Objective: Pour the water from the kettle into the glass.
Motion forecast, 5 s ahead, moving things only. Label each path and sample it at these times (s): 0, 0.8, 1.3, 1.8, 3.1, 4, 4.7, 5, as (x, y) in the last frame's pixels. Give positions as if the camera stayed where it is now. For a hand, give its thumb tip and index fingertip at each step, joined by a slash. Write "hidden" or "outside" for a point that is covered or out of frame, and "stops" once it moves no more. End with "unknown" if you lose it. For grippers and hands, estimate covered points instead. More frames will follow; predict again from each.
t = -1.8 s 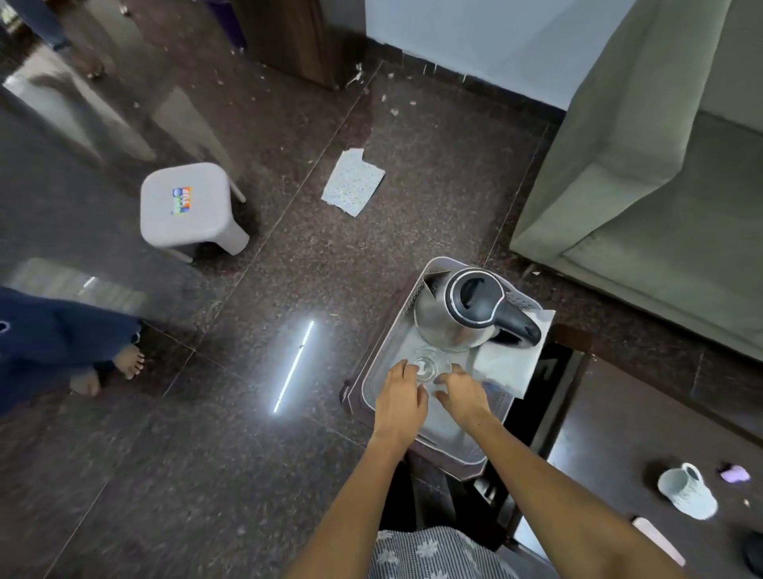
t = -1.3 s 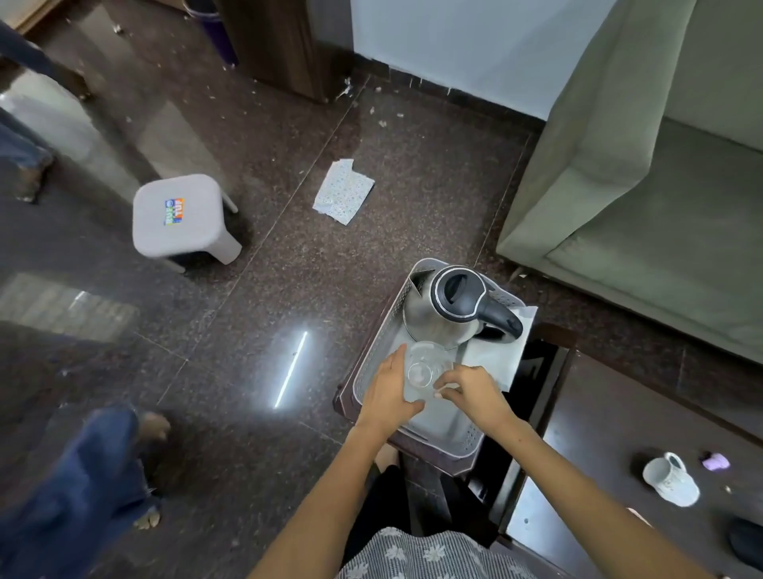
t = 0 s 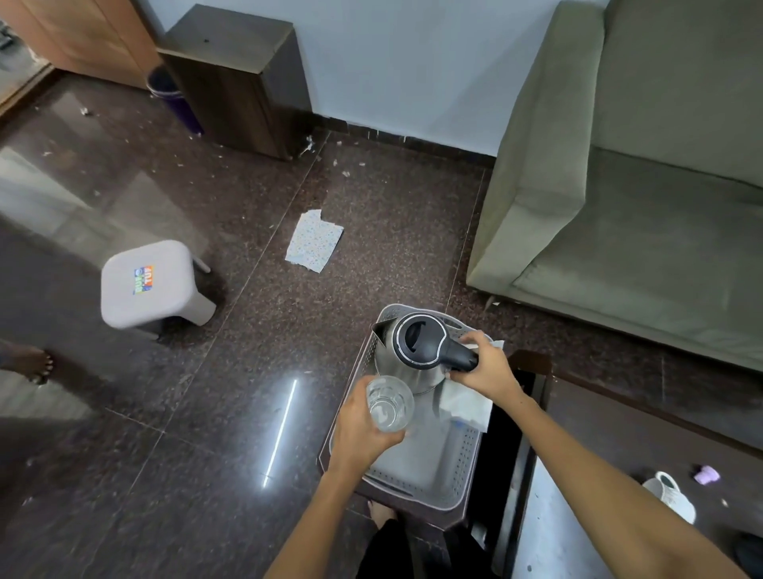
steel kettle with black handle: (416, 351) (405, 360) (448, 387) (603, 499) outside outside outside outside
clear drinking glass: (389, 404) (373, 411) (387, 431) (493, 519) outside stops
left hand: (410, 436)/(384, 383) (393, 443)/(368, 391) (411, 473)/(384, 412) outside/(514, 516) outside/(593, 564) outside outside outside
right hand: (447, 378)/(460, 347) (426, 378)/(430, 349) (480, 423)/(492, 374) outside/(727, 535) outside outside outside outside

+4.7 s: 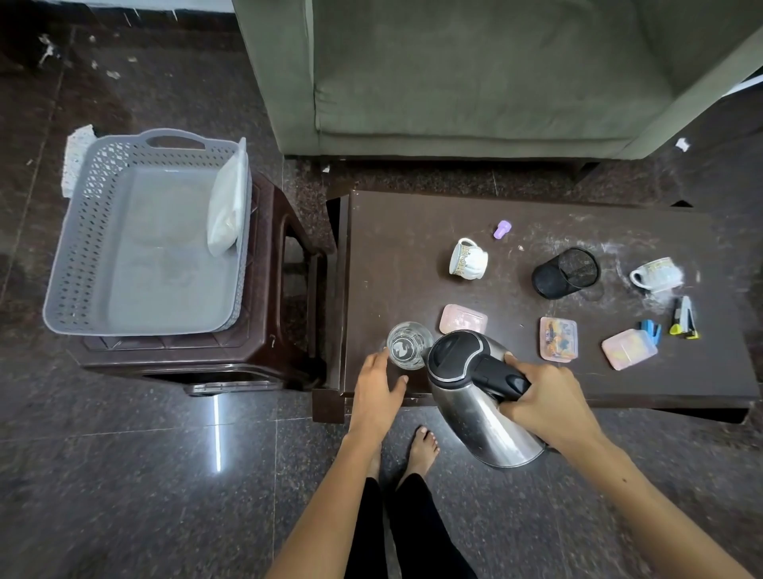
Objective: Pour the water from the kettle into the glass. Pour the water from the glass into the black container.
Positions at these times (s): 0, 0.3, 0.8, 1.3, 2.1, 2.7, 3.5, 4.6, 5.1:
left hand: (403, 375)/(388, 346) (403, 375)/(388, 345) (402, 375)/(389, 345) (401, 374)/(390, 346) (395, 376)/(389, 348) (394, 378)/(387, 347) (394, 378)/(387, 346) (419, 383)/(423, 364) (399, 384)/(419, 343)
right hand: (513, 401)/(502, 361) (509, 405)/(503, 374) (502, 394)/(503, 385) (504, 393)/(507, 383) (502, 389)/(509, 379) (497, 390)/(504, 378) (499, 394)/(508, 380) (524, 433)/(518, 402) (546, 451)/(548, 406)

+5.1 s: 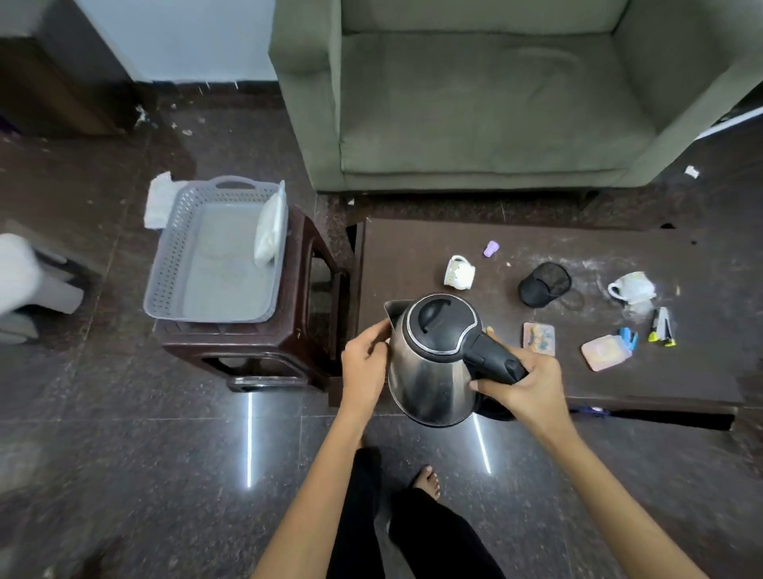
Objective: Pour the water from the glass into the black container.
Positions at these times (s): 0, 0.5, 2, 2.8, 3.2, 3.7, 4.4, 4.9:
steel kettle with black handle: (438, 359) (267, 258) (203, 208) stops
clear drinking glass: (405, 345) (405, 345) (405, 345) (405, 345) (405, 347) (409, 346) (588, 321) (589, 289)
left hand: (377, 345)/(392, 318) (200, 250)/(215, 221) (156, 213)/(161, 193) (324, 293)/(328, 277) (385, 336)/(389, 323) (393, 336)/(394, 324) (556, 309)/(562, 299) (574, 295)/(577, 286)
right hand: (470, 387)/(469, 354) (279, 272)/(290, 239) (216, 206)/(218, 173) (411, 295)/(416, 282) (406, 354)/(415, 317) (410, 358)/(403, 319) (586, 329)/(597, 290) (587, 301)/(595, 267)

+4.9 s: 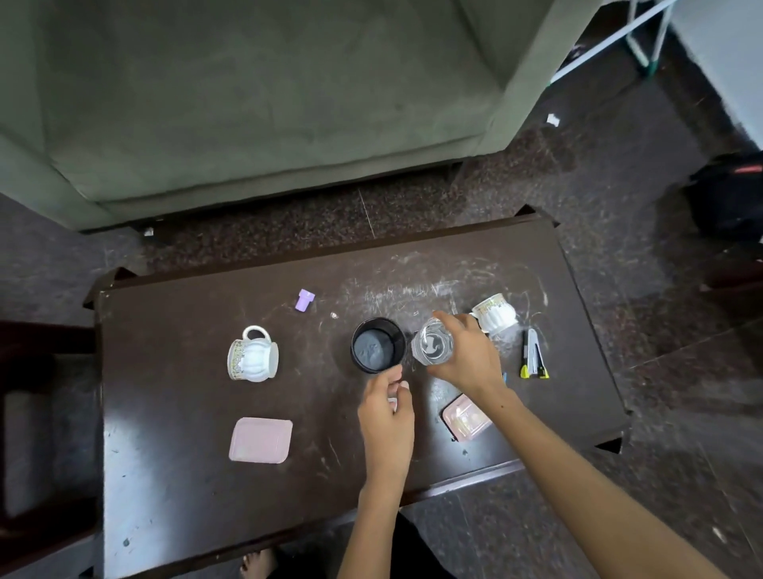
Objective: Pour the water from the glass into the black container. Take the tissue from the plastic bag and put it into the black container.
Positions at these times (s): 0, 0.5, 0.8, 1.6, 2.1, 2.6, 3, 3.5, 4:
plastic bag with blue zipper: outside outside outside outside outside outside (7, 429) (88, 447) (68, 476)
left hand: (400, 385)/(404, 367) (402, 376)/(405, 359) (402, 377)/(408, 360) (94, 425)/(99, 402) outside outside (13, 504)/outside (70, 523)/(52, 520) (51, 513)/(56, 508)
right hand: (429, 372)/(435, 314) (426, 372)/(427, 315) (425, 374)/(433, 311) (154, 397)/(147, 371) outside outside outside (66, 478)/(66, 485) (123, 501)/(67, 512)

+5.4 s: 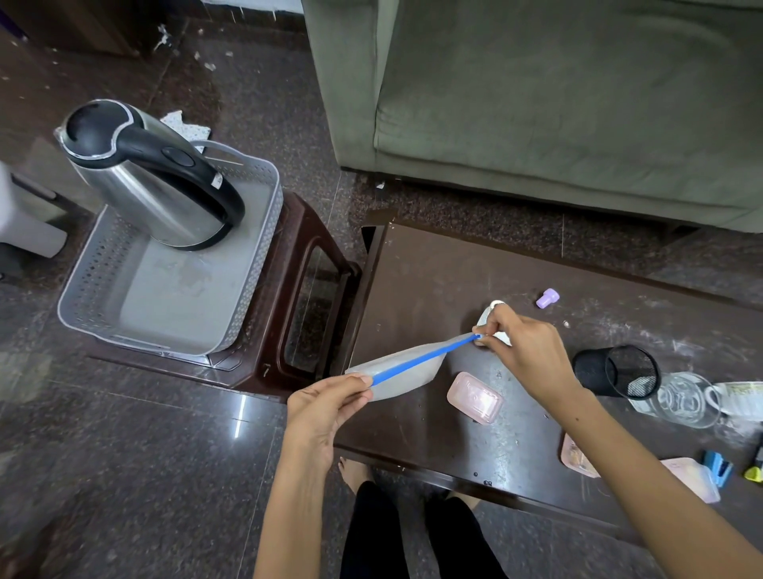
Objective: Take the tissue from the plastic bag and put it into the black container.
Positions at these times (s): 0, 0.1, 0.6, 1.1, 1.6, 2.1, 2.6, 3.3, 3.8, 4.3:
plastic bag with blue zipper: (408, 368) (407, 367) (421, 361) (410, 372) (420, 375) (415, 375) (425, 362) (418, 370) (421, 375) (406, 362)
left hand: (369, 382)/(368, 380) (369, 386)/(365, 385) (402, 360)/(403, 345) (422, 359)/(420, 355) (424, 366)/(425, 360) (420, 359)/(424, 357) (419, 362)/(423, 354) (416, 366)/(424, 361) (412, 365)/(417, 366) (380, 356)/(399, 351)
right hand: (480, 335)/(496, 334) (480, 334)/(495, 334) (472, 335)/(478, 336) (437, 351)/(434, 353) (448, 340)/(437, 355) (444, 342)/(438, 357) (440, 341)/(440, 358) (435, 351)/(433, 362) (427, 357)/(423, 361) (434, 356)/(428, 361)

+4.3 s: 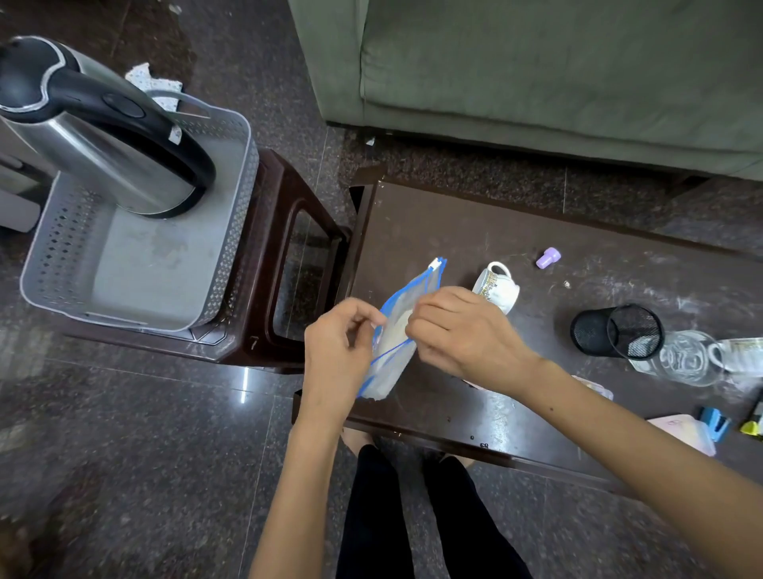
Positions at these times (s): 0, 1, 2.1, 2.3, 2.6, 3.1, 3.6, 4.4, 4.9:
plastic bag with blue zipper: (397, 331) (403, 324) (400, 324) (405, 323) (416, 321) (419, 324) (424, 345) (436, 361) (436, 362)
white tissue: hidden (400, 330) (406, 317) (416, 310) (482, 279) (504, 292) (438, 291) (418, 290) (431, 305)
left hand: (368, 327)/(388, 321) (379, 361)/(399, 296) (374, 353)/(381, 295) (390, 347)/(394, 296) (404, 351)/(404, 301) (432, 371)/(429, 323) (408, 329)/(406, 299) (421, 319)/(423, 320) (404, 325)/(408, 323)
right hand: (426, 325)/(419, 330) (423, 340)/(410, 331) (444, 316)/(423, 313) (456, 314)/(428, 300) (530, 313)/(511, 294) (479, 299)/(484, 313) (447, 318)/(452, 333) (421, 318)/(420, 319) (433, 331)/(436, 337)

